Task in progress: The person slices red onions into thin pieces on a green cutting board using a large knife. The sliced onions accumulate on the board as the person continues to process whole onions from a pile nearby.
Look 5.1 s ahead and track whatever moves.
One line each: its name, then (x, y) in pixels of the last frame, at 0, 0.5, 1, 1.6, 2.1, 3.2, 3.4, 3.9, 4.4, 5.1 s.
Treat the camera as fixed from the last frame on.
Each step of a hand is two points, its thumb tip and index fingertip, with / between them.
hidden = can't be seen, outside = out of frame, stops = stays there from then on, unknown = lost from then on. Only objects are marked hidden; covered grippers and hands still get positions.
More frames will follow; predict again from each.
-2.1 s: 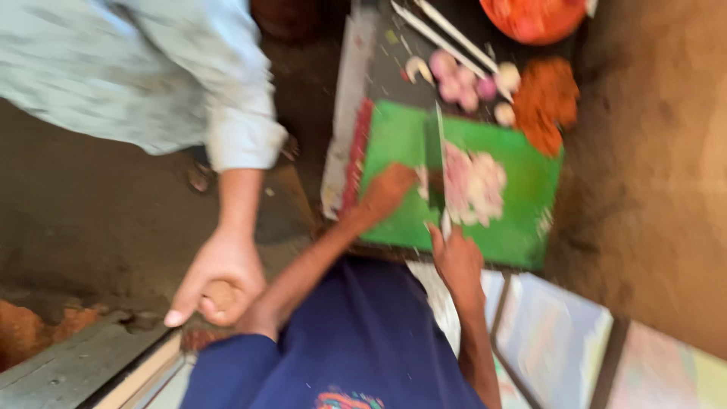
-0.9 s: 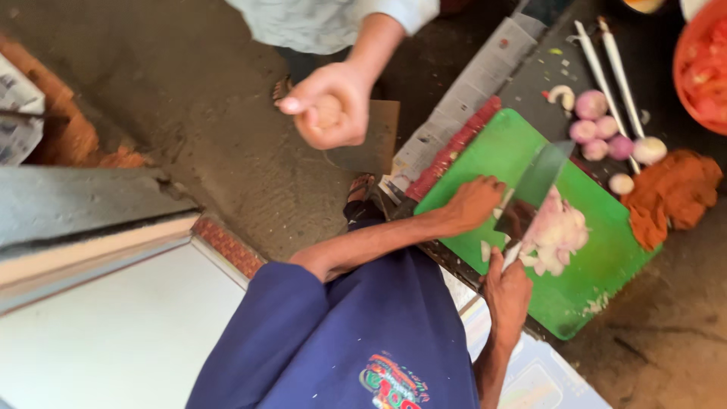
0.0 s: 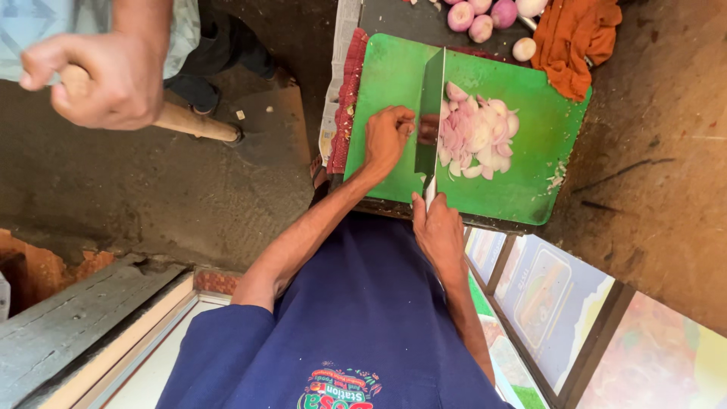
large steel knife: (432, 123) (429, 126) (480, 113) (418, 156) (442, 157) (439, 134) (435, 139) (436, 136) (436, 136) (438, 142)
red onion piece: (412, 124) (412, 127) (448, 140) hidden hidden hidden hidden hidden hidden hidden
red onion half: (456, 92) (456, 92) hidden hidden (410, 94) (403, 125) (410, 127) (404, 129) (407, 128) (416, 123)
left hand: (407, 124)/(411, 115) (411, 124)/(413, 115) (435, 125)/(435, 116) (467, 96)/(477, 84) (404, 91)/(415, 77) (395, 134)/(408, 125) (403, 135)/(413, 126) (398, 143)/(412, 130) (397, 138)/(410, 127) (402, 141)/(416, 129)
right hand: (416, 195)/(432, 212) (409, 198)/(423, 211) (459, 192)/(473, 199) (429, 222)/(442, 218) (466, 216)/(479, 217) (439, 206)/(453, 214) (438, 209)/(456, 220) stops

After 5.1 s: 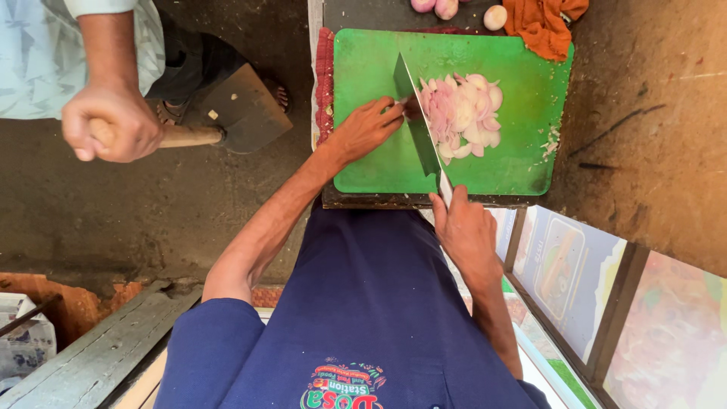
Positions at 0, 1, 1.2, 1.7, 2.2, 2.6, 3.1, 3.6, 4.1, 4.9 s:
large steel knife: (419, 125) (409, 107) (414, 116) (409, 111) (412, 107) (420, 108) (419, 106) (416, 103) (415, 95) (420, 95)
right hand: (429, 194)/(452, 202) (416, 177)/(437, 181) (415, 178)/(437, 183) (412, 178)/(436, 181) (413, 173)/(435, 180) (412, 176)/(435, 183) (413, 173)/(436, 179) (414, 172)/(436, 180) (412, 170)/(437, 176) (410, 173)/(434, 182)

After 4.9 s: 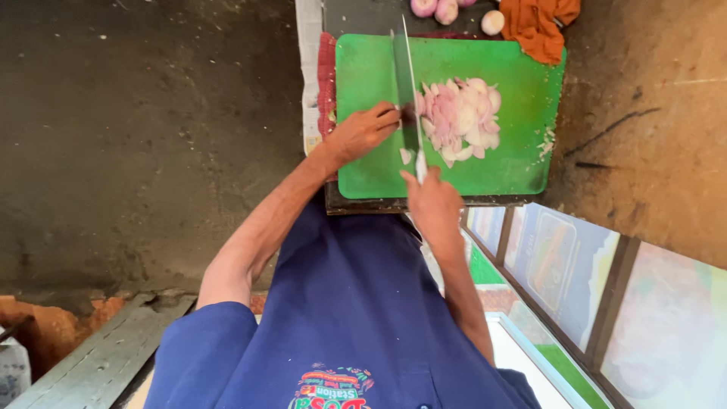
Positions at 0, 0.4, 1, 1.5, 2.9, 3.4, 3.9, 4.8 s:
large steel knife: (409, 99) (400, 92) (404, 98) (394, 82) (418, 151) (423, 121) (398, 123) (416, 119)
small pale peeled onion: (492, 23) (492, 23) (492, 23) (492, 23) (485, 36) (381, 131) (384, 125) (391, 127)
left hand: (385, 137)/(395, 126) (384, 139)/(393, 127) (382, 138)/(391, 125) (381, 137)/(390, 122) (472, 45)/(490, 20) (382, 135)/(382, 113) (380, 132)/(378, 122) (388, 131)/(393, 120)
right hand: (401, 176)/(424, 184) (400, 172)/(424, 180) (398, 171)/(421, 179) (393, 164)/(419, 168) (436, 200)/(449, 201) (437, 193)/(448, 197) (412, 192)/(428, 197) (428, 187)/(446, 193)

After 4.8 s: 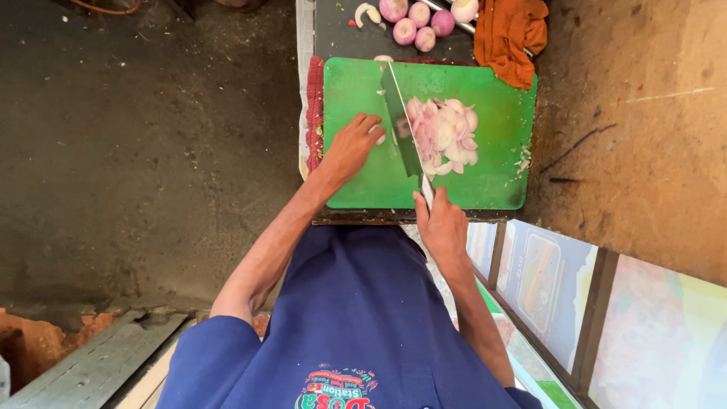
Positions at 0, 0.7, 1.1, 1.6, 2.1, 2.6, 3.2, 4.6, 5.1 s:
large steel knife: (403, 130) (398, 134) (390, 114) (391, 105) (395, 109) (396, 119) (388, 107) (394, 120) (390, 94)
right hand: (417, 194)/(434, 200) (402, 198)/(420, 206) (398, 190)/(416, 195) (397, 185)/(416, 187) (394, 185)/(413, 193) (392, 184)/(412, 190) (394, 181)/(415, 187) (394, 185)/(416, 196) (386, 164)/(405, 171)

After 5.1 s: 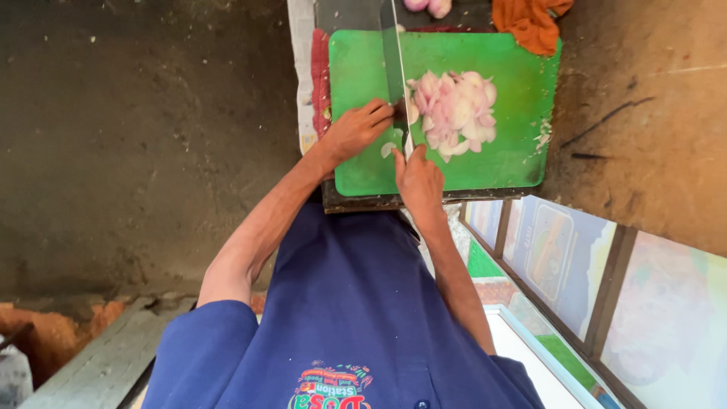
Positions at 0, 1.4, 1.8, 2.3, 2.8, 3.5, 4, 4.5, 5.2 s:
large steel knife: (396, 77) (416, 119) (405, 124) (400, 110) (400, 100) (392, 91) (399, 100) (399, 108) (395, 98)
pale onion half: hidden (380, 129) (385, 123) (389, 116) (390, 113) (386, 110) (389, 115) stops
right hand: (392, 152)/(412, 160) (433, 190)/(449, 194) (418, 196)/(437, 199) (405, 185)/(424, 187) (405, 180)/(424, 185) (401, 175)/(423, 178) stops

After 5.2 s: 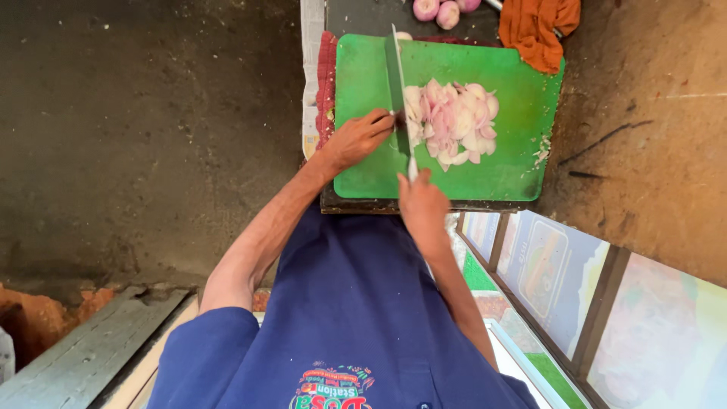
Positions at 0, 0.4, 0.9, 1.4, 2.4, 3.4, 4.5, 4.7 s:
large steel knife: (400, 100) (403, 99) (400, 98) (395, 89) (412, 134) (391, 121) (405, 131) (405, 129)
pink peeled onion: (426, 8) (426, 8) (426, 8) (426, 8) (390, 40) (378, 116) (388, 122) (387, 118)
left hand: (379, 138)/(388, 126) (381, 138)/(388, 126) (380, 139)/(389, 127) (381, 141)/(392, 128) (388, 57)/(391, 24) (373, 129)/(372, 107) (375, 141)/(385, 128) (376, 140)/(385, 128)
right hand: (402, 173)/(423, 180) (399, 172)/(422, 177) (399, 168)/(420, 174) (398, 166)/(419, 170) (431, 197)/(443, 194) (408, 191)/(424, 192) (420, 198)/(439, 200) (419, 204)/(438, 207)

